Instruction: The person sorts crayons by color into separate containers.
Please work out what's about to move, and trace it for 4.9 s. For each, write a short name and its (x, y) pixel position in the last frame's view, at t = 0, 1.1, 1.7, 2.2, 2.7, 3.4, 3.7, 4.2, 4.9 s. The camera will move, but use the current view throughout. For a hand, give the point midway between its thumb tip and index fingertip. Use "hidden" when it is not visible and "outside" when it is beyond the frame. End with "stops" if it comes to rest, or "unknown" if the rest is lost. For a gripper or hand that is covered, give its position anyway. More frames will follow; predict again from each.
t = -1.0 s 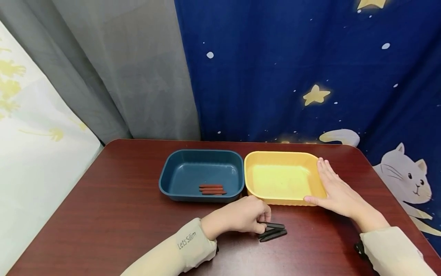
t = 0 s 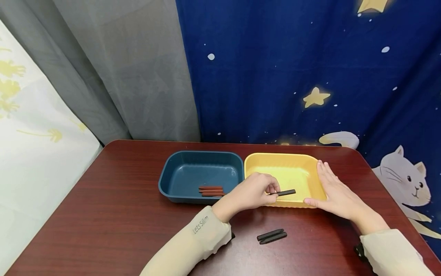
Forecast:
left hand: (273, 195) (271, 191) (272, 190) (279, 188) (275, 206) (269, 235) (267, 237) (268, 238) (262, 235)

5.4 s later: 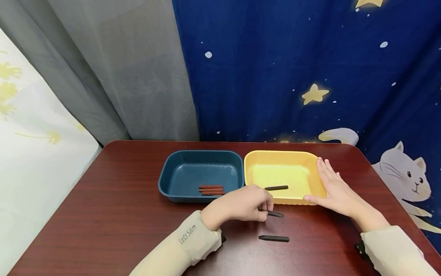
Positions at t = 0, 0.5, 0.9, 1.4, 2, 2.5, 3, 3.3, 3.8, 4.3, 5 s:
black crayon: (271, 213) (276, 197) (278, 185) (277, 177) (275, 183) (276, 185) (272, 185) stops
left hand: (263, 215) (267, 198) (270, 187) (270, 179) (264, 184) (267, 186) (274, 193) (281, 208) (278, 237) (271, 242) (268, 240)

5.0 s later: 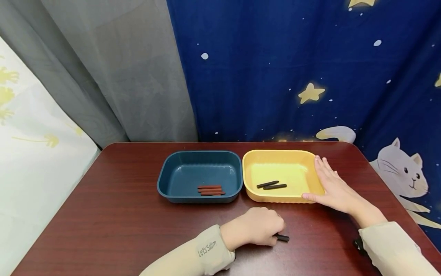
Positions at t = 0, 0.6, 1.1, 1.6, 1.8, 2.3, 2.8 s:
black crayon: (278, 237) (279, 229) (279, 216) (282, 198) (281, 192) (278, 179) (275, 182)
left hand: (267, 239) (270, 231) (274, 219) (277, 201) (277, 195) (274, 183) (270, 184)

